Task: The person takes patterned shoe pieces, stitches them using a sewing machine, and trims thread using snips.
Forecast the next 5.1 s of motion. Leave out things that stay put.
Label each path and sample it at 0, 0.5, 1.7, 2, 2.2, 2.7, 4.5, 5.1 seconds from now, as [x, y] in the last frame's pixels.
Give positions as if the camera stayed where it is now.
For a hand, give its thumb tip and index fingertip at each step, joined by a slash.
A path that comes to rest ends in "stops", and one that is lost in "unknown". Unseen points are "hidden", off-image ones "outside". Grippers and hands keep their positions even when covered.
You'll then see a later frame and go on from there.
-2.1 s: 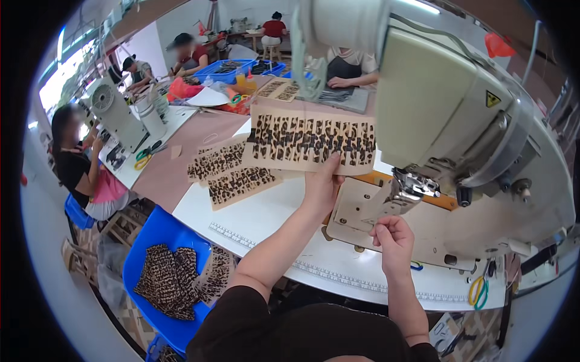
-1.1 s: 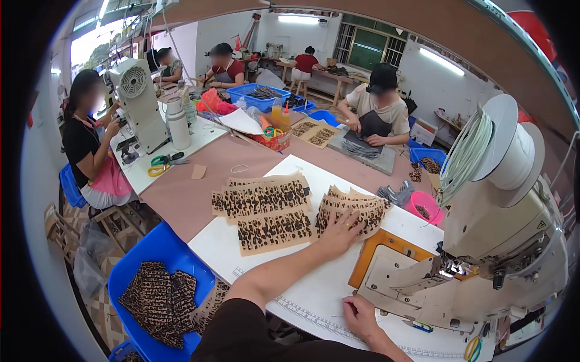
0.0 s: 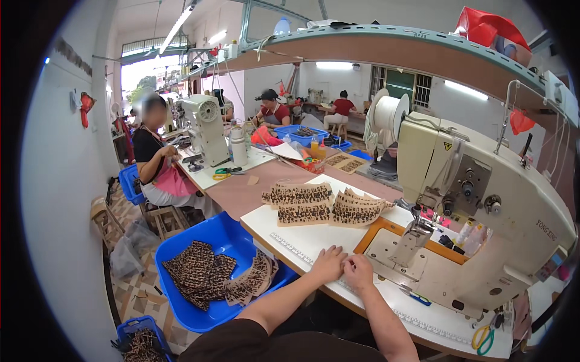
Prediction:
leopard-patterned beige shoe piece: [304, 214] [301, 217] [300, 237] [297, 255] [296, 254] [297, 253] [364, 305] [372, 267]
left hand: [344, 264]/[344, 253] [311, 225]/[307, 213] [322, 227]/[316, 217] [324, 259]/[321, 244] [325, 259]/[322, 240] [323, 252]/[320, 239] outside [396, 258]/[401, 240]
right hand: [346, 262]/[347, 261] [342, 253]/[347, 246] [298, 202]/[304, 199] [300, 207]/[309, 205] [301, 204]/[312, 197] [300, 203]/[312, 181] [389, 310]/[387, 306] [398, 270]/[393, 268]

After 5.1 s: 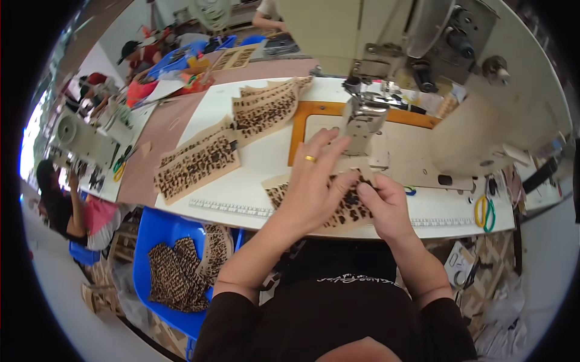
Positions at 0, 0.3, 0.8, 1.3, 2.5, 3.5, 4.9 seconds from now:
leopard-patterned beige shoe piece: [326, 199] [352, 176] [344, 145] [340, 135] [337, 135] [344, 133] [326, 128]
left hand: [355, 178]/[350, 147] [368, 151]/[364, 141] [366, 115]/[358, 107] [364, 111]/[359, 102] [346, 110]/[350, 97] [342, 120]/[343, 100] [343, 92]/[343, 84]
right hand: [363, 186]/[355, 184] [377, 164]/[367, 166] [402, 114]/[405, 116] [401, 119]/[400, 114] [385, 131]/[392, 127] [362, 147]/[363, 141] [410, 122]/[419, 113]

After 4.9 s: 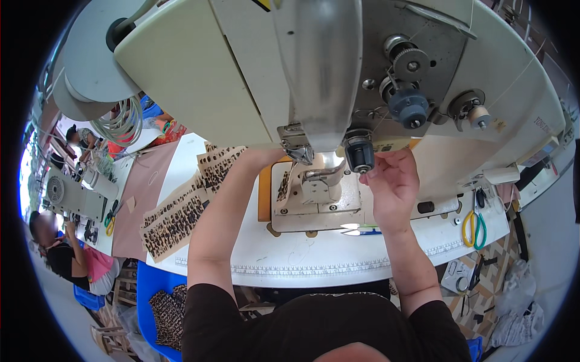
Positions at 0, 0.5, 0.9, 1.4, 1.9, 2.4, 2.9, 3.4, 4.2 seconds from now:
leopard-patterned beige shoe piece: [285, 181] [291, 182] [302, 198] [331, 187] [331, 187] [334, 180] [333, 166] [341, 191] [298, 201]
left hand: [296, 139]/[296, 129] [273, 146]/[271, 133] [266, 173]/[267, 165] [312, 193]/[311, 187] [312, 192]/[308, 181] [310, 185]/[304, 171] [305, 167]/[302, 157] [308, 143]/[310, 132] [305, 171]/[304, 160]
right hand: [365, 169]/[375, 156] [334, 185]/[327, 170] [331, 195]/[328, 178] [336, 179]/[332, 158] [345, 179]/[340, 166] [357, 200]/[351, 175] [365, 172]/[369, 167] [378, 142]/[383, 140] [355, 166]/[363, 162]

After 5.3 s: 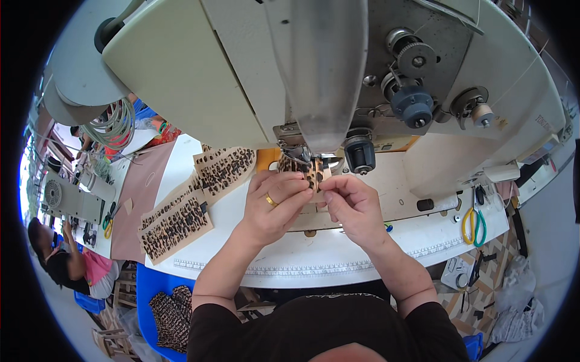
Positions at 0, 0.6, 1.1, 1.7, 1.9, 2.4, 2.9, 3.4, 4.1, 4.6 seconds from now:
leopard-patterned beige shoe piece: [304, 172] [296, 156] [287, 190] [300, 186] [295, 187] [337, 178] [335, 177] [332, 185] [328, 182] [319, 169]
left hand: [302, 201]/[310, 194] [290, 172]/[298, 163] [275, 150]/[271, 136] [280, 135]/[280, 124] [288, 135]/[291, 123] [316, 168]/[315, 152] [309, 167]/[305, 151] [302, 172]/[297, 155] [304, 174]/[300, 156] [293, 154]/[299, 149]
right hand: [328, 193]/[323, 186] [347, 185]/[346, 175] [346, 174]/[342, 168] [345, 179]/[329, 160] [344, 176]/[327, 158] [364, 157]/[365, 142] [360, 157]/[367, 142] [360, 170]/[361, 155] [358, 211]/[345, 192] [353, 187]/[344, 172]

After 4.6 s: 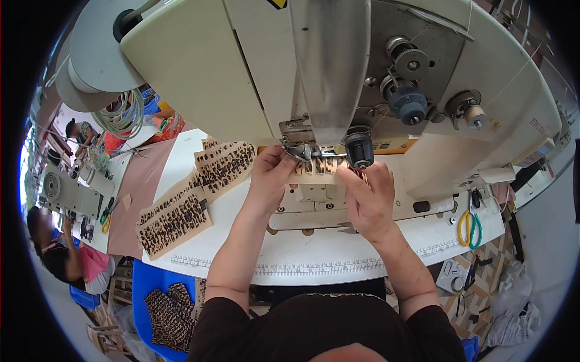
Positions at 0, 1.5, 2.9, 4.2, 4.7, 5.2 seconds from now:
leopard-patterned beige shoe piece: [317, 169] [323, 201] [316, 179] [284, 185] [291, 187] [320, 185]
left hand: [293, 154]/[299, 149] [318, 172]/[313, 162] [308, 202]/[308, 187] [272, 146]/[269, 134] [268, 137]/[265, 132] [295, 169]/[298, 159]
right hand: [350, 187]/[341, 172] [371, 166]/[376, 159] [334, 192]/[327, 189] [341, 182]/[327, 164] [344, 174]/[325, 153] [355, 171]/[360, 159]

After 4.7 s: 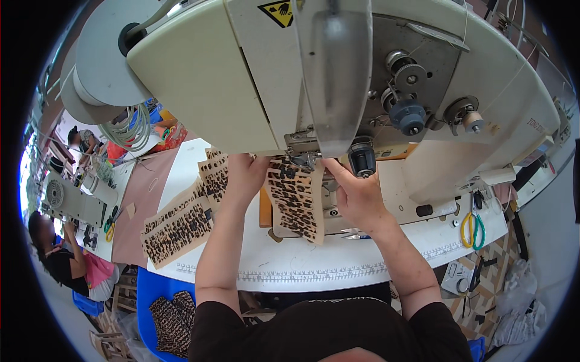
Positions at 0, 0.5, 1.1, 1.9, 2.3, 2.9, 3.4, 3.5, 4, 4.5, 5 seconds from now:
leopard-patterned beige shoe piece: [295, 195] [325, 193] [324, 189] [326, 169] [326, 210] [309, 201] [320, 188] [311, 185] [323, 171] [289, 178] [291, 192]
left hand: [271, 147]/[268, 142] [299, 178]/[302, 168] [304, 178]/[301, 165] [286, 138]/[286, 124] [286, 116]/[290, 109] [304, 168]/[305, 160] [310, 213]/[315, 202] [308, 213]/[314, 208] [302, 189]/[309, 182] [287, 136]/[292, 130] [267, 155]/[264, 147]
right hand: [347, 182]/[328, 161] [358, 178]/[363, 167] [355, 217]/[345, 194] [369, 177]/[372, 170] [365, 144]/[366, 133] [355, 207]/[350, 200] [351, 198]/[347, 189] [352, 194]/[348, 187] [351, 177]/[356, 166] [361, 175]/[365, 166] [347, 183]/[330, 162]

